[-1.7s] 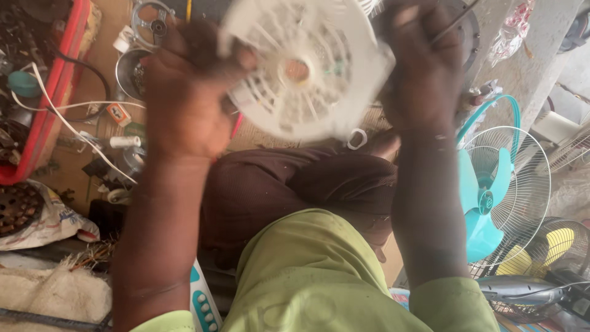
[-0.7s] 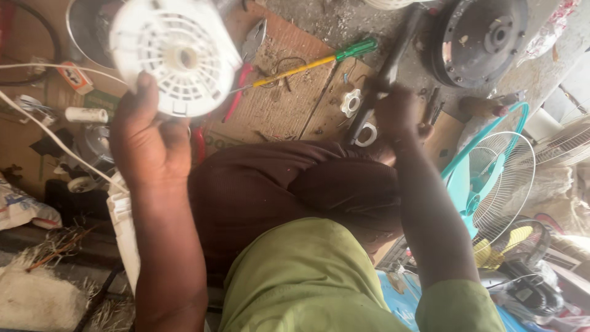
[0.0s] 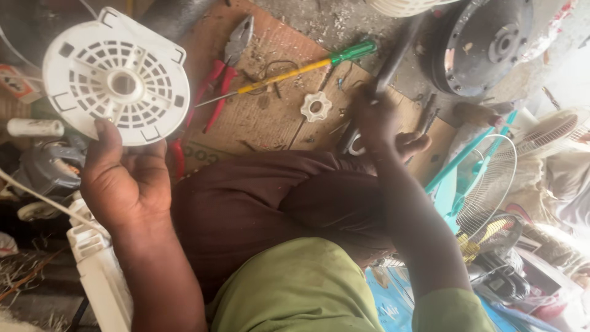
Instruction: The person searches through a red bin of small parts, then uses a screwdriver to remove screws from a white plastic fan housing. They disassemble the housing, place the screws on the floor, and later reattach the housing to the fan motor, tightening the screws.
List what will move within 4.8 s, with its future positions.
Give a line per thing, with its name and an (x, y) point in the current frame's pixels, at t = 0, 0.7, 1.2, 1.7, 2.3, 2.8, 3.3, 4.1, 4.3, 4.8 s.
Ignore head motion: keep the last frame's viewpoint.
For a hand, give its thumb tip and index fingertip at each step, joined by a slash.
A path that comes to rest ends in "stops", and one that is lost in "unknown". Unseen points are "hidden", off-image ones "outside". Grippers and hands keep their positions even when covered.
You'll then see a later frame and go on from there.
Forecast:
round white plastic fan housing cover: (118, 81) (198, 104) (202, 103) (207, 102) (282, 134) (283, 142) (291, 147) stops
small yellow-handled screwdriver: hidden hidden (352, 105) (336, 110) (309, 145) (294, 140) (311, 139) (309, 145) (309, 143) (311, 151)
left hand: (102, 120)/(99, 93) (177, 134)/(179, 115) (186, 134)/(185, 125) (197, 141)/(191, 123) (267, 158)/(272, 147) (272, 157)/(277, 152) (272, 156)/(280, 150) (273, 156)/(279, 152) (272, 157)/(280, 149) (273, 158)/(280, 147)
right hand: (351, 92)/(360, 88) (309, 144)/(313, 140) (343, 103)/(344, 104) (339, 113)/(340, 109) (292, 152)/(291, 146) (279, 151)/(280, 142) (286, 162)/(283, 143) (286, 168)/(299, 141) (287, 166)/(294, 146) (296, 158)/(304, 143)

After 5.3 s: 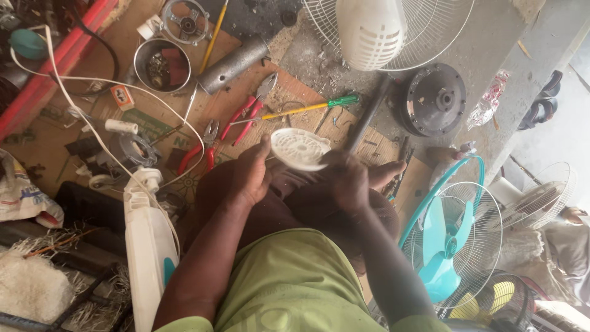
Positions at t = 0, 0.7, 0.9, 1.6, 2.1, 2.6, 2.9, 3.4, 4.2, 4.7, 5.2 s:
round white plastic fan housing cover: (300, 149) (292, 154) (293, 154) (276, 159) (272, 157) (271, 154) (271, 155) (276, 156) (294, 165) stops
small yellow-handled screwdriver: (308, 167) (302, 165) (301, 164) (291, 173) (299, 174) (294, 167) (288, 167) (305, 170) (315, 176) (312, 176) (309, 177)
left hand: (268, 142)/(279, 141) (286, 153)/(286, 144) (287, 152)/(286, 144) (274, 159)/(267, 152) (273, 156)/(270, 149) (272, 154)/(265, 147) (274, 154)/(264, 148) (278, 152)/(267, 145) (293, 160)/(284, 153) stops
right hand: (327, 169)/(329, 162) (307, 177)/(308, 165) (309, 176)/(309, 165) (298, 177)/(296, 180) (295, 179)/(298, 170) (289, 171)/(290, 163) (292, 165)/(291, 171) (302, 175)/(308, 171) (318, 182)/(318, 181) (309, 180)/(313, 169) (309, 171)/(307, 175)

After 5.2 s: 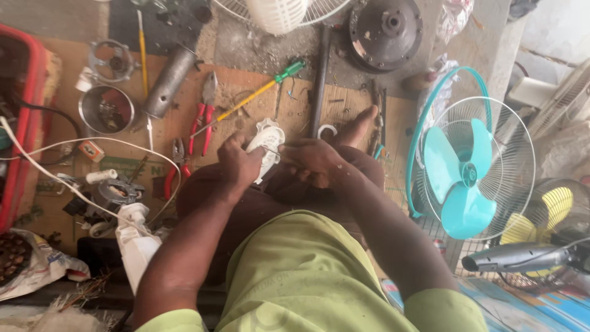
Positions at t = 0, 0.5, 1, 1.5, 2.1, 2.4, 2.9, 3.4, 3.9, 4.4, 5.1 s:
left hand: (264, 148)/(254, 146) (264, 148)/(253, 147) (263, 145)/(255, 143) (261, 144)/(253, 139) (259, 147)/(251, 145) (263, 145)/(254, 143) (262, 150)/(252, 149) (267, 148)/(259, 146) (268, 142)/(258, 137) (269, 145)/(261, 143) (266, 141)/(252, 131)
right hand: (280, 152)/(282, 156) (282, 153)/(283, 164) (282, 160)/(281, 153) (280, 157)/(279, 152) (281, 155)/(280, 157) (284, 158)/(285, 152) (280, 151)/(282, 158) (290, 156)/(290, 150) (287, 159)/(288, 150) (287, 155)/(291, 154) (286, 165)/(290, 164)

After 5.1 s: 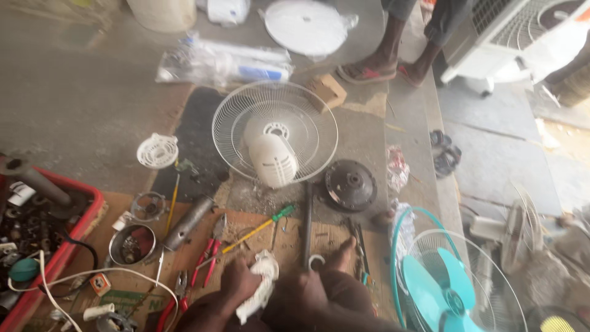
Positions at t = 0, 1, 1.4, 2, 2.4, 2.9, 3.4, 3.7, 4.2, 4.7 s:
round white plastic fan housing cover: (260, 284) (257, 289) (258, 289) (259, 280) (260, 278) (260, 286) (243, 263) (249, 254) (223, 265) (229, 268)
small yellow-handled screwdriver: hidden (274, 284) (272, 286) (268, 284) (268, 282) (271, 288) (296, 267) (312, 255) (312, 239) (295, 248)
left hand: (262, 273)/(250, 263) (256, 276)/(250, 264) (261, 282)/(253, 277) (256, 277)/(249, 269) (258, 274)/(249, 269) (263, 283)/(253, 279) (236, 264)/(228, 247) (238, 266)/(233, 249) (214, 277)/(203, 265) (217, 283)/(212, 270)
right hand: (281, 293)/(285, 292) (277, 285)/(277, 279) (277, 290)/(278, 284) (275, 281)/(277, 279) (273, 283)/(275, 284) (277, 294)/(277, 286) (301, 273)/(300, 268) (299, 257)/(303, 256) (302, 238)/(304, 241) (271, 253)/(272, 253)

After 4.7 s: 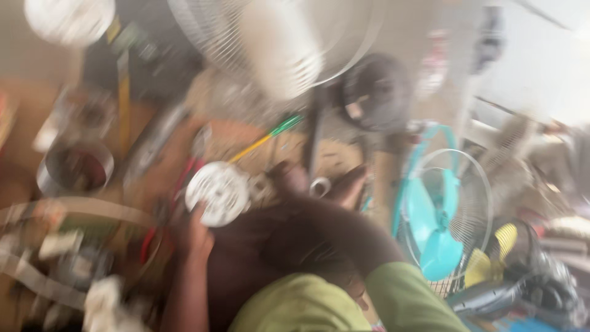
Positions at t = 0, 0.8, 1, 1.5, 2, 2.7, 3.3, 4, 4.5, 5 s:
small yellow-handled screwdriver: (296, 170) (261, 191) (268, 192) (269, 200) (272, 200) (283, 217) (273, 220) (278, 217) (293, 195) (331, 193)
left hand: (204, 203)/(195, 186) (226, 200)/(231, 193) (230, 199)/(237, 194) (239, 199)/(243, 198) (249, 203)/(255, 200) (247, 199)/(254, 202) (238, 195)/(248, 196) (236, 193)/(251, 197) (240, 189)/(247, 181) (280, 167)/(284, 163)
right hand: (266, 170)/(267, 168) (248, 214)/(244, 204) (255, 215)/(250, 206) (255, 208)/(260, 209) (258, 204)/(264, 209) (265, 230)/(272, 206) (256, 225)/(265, 200) (258, 220)/(267, 199) (278, 185)/(272, 180) (322, 177)/(315, 169)

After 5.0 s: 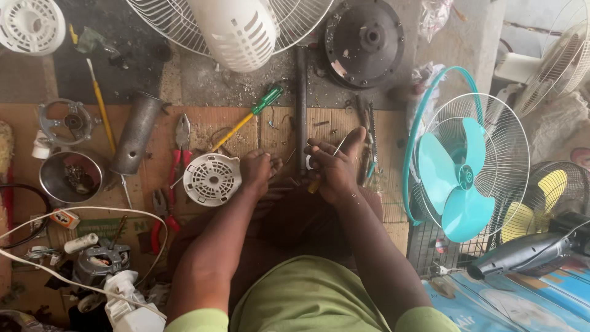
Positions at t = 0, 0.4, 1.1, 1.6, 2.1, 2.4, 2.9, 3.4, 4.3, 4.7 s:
round white plastic fan housing cover: (213, 180) (213, 180) (227, 170) (229, 172) (234, 174) (245, 181) (238, 195) (253, 211) stops
small yellow-handled screwdriver: (328, 164) (328, 165) (313, 163) (298, 171) (298, 168) (302, 169) (308, 167) (299, 172) (273, 141) (279, 171)
left hand: (272, 145)/(277, 140) (234, 143)/(242, 145) (218, 178)/(207, 178) (212, 186)/(209, 172) (219, 192)/(216, 182) (229, 200)/(225, 191) (211, 203)/(184, 183) (254, 220)/(249, 192) (244, 205)/(241, 191) (245, 202)/(239, 187)
right hand: (315, 149)/(309, 141) (314, 152)/(309, 143) (293, 158)/(293, 154) (275, 165)/(270, 159) (274, 164)/(269, 155) (273, 169)/(284, 149) (281, 163)/(273, 154) (273, 170)/(267, 168) (257, 138)/(262, 139) (257, 177)/(257, 170)

